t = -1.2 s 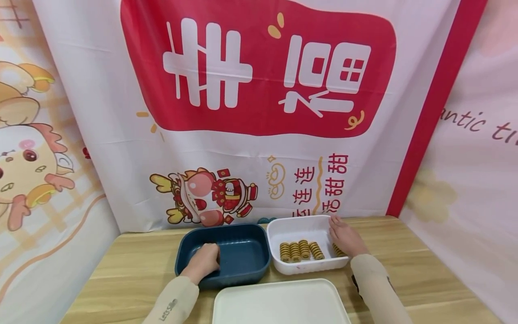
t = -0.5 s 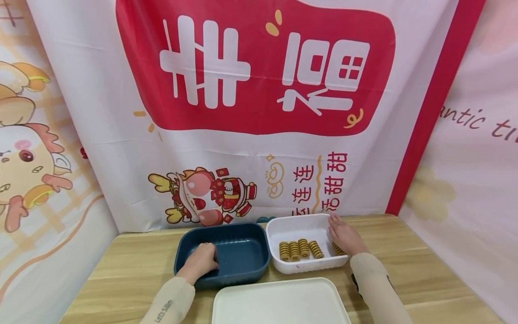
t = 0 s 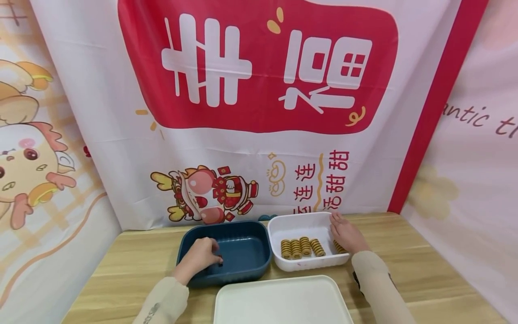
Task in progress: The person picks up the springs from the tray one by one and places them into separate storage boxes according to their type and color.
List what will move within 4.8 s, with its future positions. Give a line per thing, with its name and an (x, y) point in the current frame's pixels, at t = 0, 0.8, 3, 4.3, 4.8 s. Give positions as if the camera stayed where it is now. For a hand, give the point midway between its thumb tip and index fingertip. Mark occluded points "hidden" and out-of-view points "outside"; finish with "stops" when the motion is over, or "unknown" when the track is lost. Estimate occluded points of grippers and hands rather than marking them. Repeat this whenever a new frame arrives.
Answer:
left hand: (218, 255) (256, 275) outside unknown

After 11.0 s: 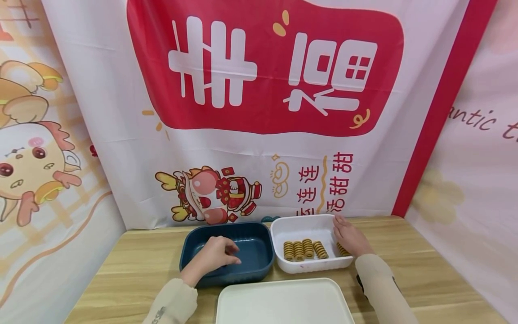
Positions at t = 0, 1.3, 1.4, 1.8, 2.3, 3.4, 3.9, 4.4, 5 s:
left hand: (237, 256) (305, 318) (310, 323) outside outside outside outside outside outside

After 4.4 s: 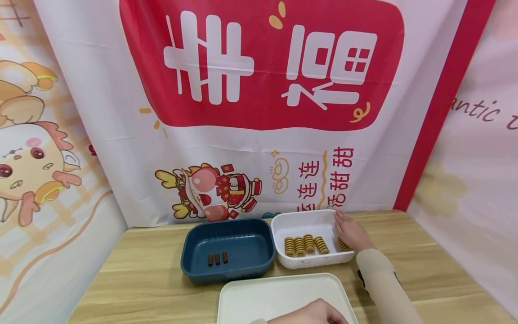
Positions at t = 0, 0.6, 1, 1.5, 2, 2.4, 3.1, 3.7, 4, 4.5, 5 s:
small brown spring: hidden hidden hidden (327, 317) (300, 289) (277, 263) (251, 255) (234, 250) (234, 251) (235, 254) (235, 258)
left hand: outside (338, 321) (333, 321) (321, 307) (296, 285) (273, 259) (235, 229) (232, 255) (232, 257) (231, 256) (235, 250)

